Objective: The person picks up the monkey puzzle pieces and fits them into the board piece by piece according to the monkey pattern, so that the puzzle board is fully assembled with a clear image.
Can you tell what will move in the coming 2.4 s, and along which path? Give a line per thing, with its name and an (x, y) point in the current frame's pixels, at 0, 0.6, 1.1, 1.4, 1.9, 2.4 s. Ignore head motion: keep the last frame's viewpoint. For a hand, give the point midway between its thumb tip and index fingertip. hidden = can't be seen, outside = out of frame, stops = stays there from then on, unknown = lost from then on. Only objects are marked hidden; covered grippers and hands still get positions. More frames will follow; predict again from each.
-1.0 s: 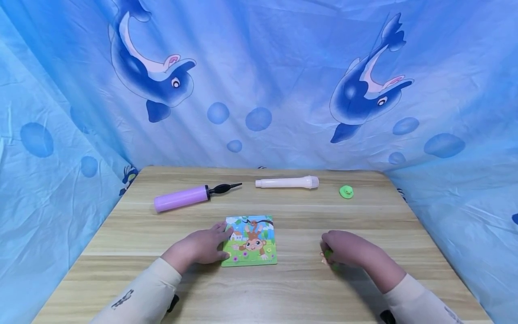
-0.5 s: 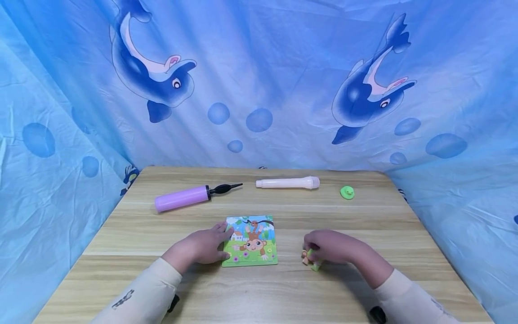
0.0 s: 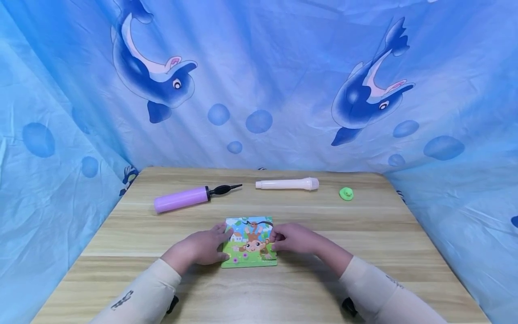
right hand: (268, 249) (260, 268) (261, 269) stops

